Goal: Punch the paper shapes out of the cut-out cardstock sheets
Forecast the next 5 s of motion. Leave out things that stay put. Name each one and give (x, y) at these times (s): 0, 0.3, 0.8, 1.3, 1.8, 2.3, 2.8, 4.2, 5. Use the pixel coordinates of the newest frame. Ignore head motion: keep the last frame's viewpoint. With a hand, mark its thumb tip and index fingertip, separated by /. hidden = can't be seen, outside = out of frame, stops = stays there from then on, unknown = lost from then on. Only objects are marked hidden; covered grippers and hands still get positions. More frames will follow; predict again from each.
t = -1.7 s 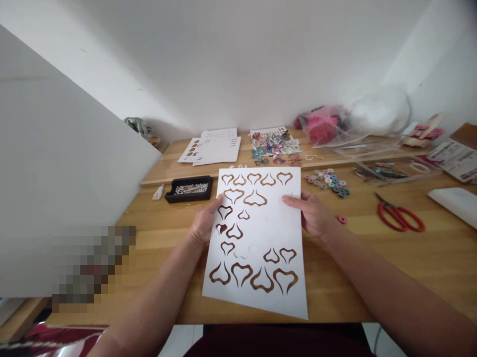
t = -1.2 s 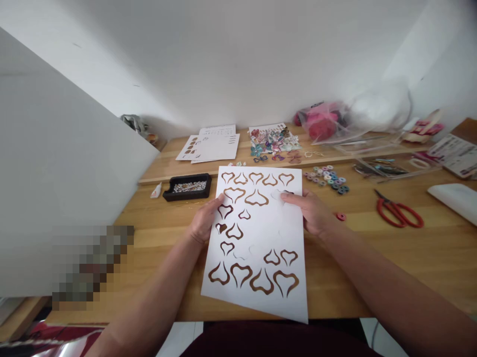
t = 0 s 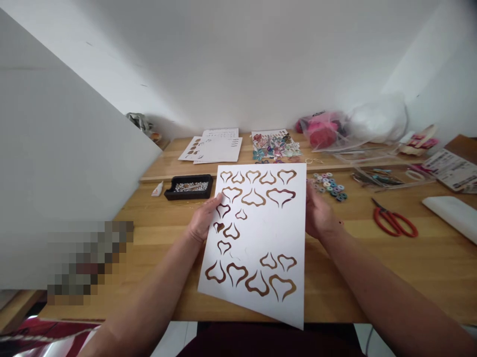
white cardstock sheet with heart cut-outs: (256, 236) (258, 239) (258, 233) (260, 236) (259, 240) (241, 208) (242, 216) (254, 203) (257, 197)
white paper heart outline: hidden hidden hidden hidden hidden (304, 189) (297, 205) hidden hidden
left hand: (223, 196)/(232, 195) (224, 196)/(235, 196) (224, 195)/(238, 198) (226, 198)/(236, 198) (228, 200)/(237, 199) (208, 189)/(219, 184) (212, 191)/(223, 189) (224, 196)/(226, 189) (233, 202)/(233, 198)
right hand: (305, 180)/(277, 187) (284, 208)/(282, 199) (286, 207)/(279, 203) (276, 213)/(279, 210) (280, 210)/(281, 213) (296, 187)/(293, 187) (295, 200)/(287, 196) (279, 204)/(277, 200) (274, 205)/(276, 200)

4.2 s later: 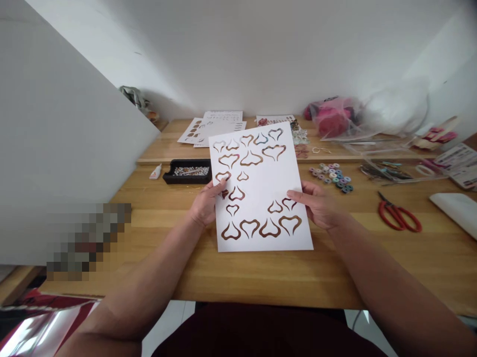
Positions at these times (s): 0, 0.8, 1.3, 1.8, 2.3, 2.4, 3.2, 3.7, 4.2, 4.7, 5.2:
white cardstock sheet with heart cut-outs: (258, 190) (261, 185) (263, 186) (265, 187) (262, 191) (262, 190) (263, 198) (265, 203) stops
left hand: (227, 182)/(228, 176) (236, 188)/(236, 185) (240, 193)/(241, 190) (241, 193)/(241, 192) (239, 192)/(238, 189) (238, 191)/(238, 188) (236, 192)/(237, 187) (238, 194)/(239, 190) (237, 194)/(238, 189) stops
right hand: (286, 193)/(282, 188) (280, 193)/(281, 189) (289, 184)/(290, 181) (290, 187)/(291, 180) (290, 189)/(290, 186) (291, 187)/(288, 186) (291, 197)/(291, 182) (288, 194)/(291, 183) (290, 196)/(293, 188) (290, 198)/(288, 189) (290, 196)/(288, 189)

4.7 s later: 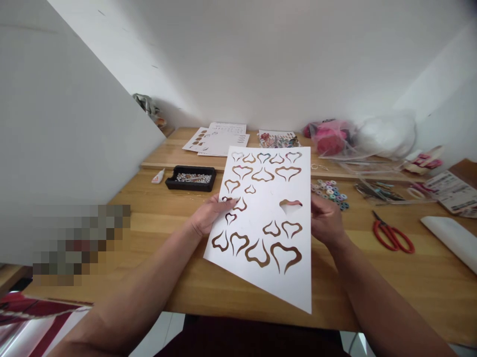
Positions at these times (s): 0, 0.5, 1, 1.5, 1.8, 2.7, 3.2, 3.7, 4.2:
white cardstock sheet with heart cut-outs: (263, 217) (263, 214) (262, 214) (263, 218) (263, 215) (260, 208) (251, 194) (246, 194) (257, 198)
white paper heart outline: (291, 208) (289, 206) (289, 210) (291, 211) hidden hidden (309, 195) (317, 211) hidden
left hand: (239, 203)/(238, 198) (237, 202)/(237, 198) (237, 201)/(236, 200) (239, 204)/(238, 201) (238, 203)/(236, 200) (240, 202)/(237, 199) (232, 195)/(228, 191) (230, 193)/(225, 188) (237, 198)/(234, 193)
right hand: (290, 211)/(289, 203) (290, 210)/(288, 203) (290, 212)/(288, 203) (289, 212)/(289, 207) (287, 215)/(286, 205) (287, 210)/(288, 215) (306, 196)/(301, 196) (326, 212)/(312, 207) (289, 200)/(283, 204)

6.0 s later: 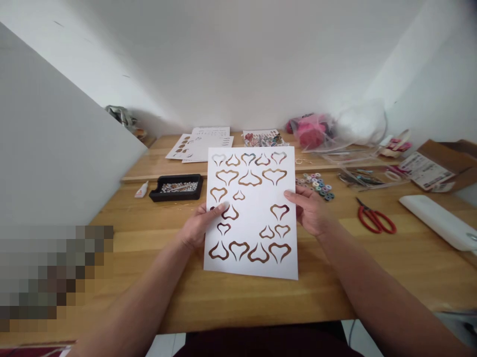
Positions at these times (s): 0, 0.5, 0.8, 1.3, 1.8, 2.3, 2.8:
left hand: (227, 206)/(227, 207) (224, 202)/(225, 200) (225, 206)/(228, 203) (227, 205)/(230, 204) (227, 205)/(231, 202) (232, 211)/(237, 209) (223, 200)/(230, 201)
right hand: (283, 193)/(280, 191) (279, 193)/(270, 196) (267, 209)/(266, 202) (267, 211)/(267, 205) (266, 206)/(270, 196) (265, 207)/(277, 185) (277, 193)/(264, 200)

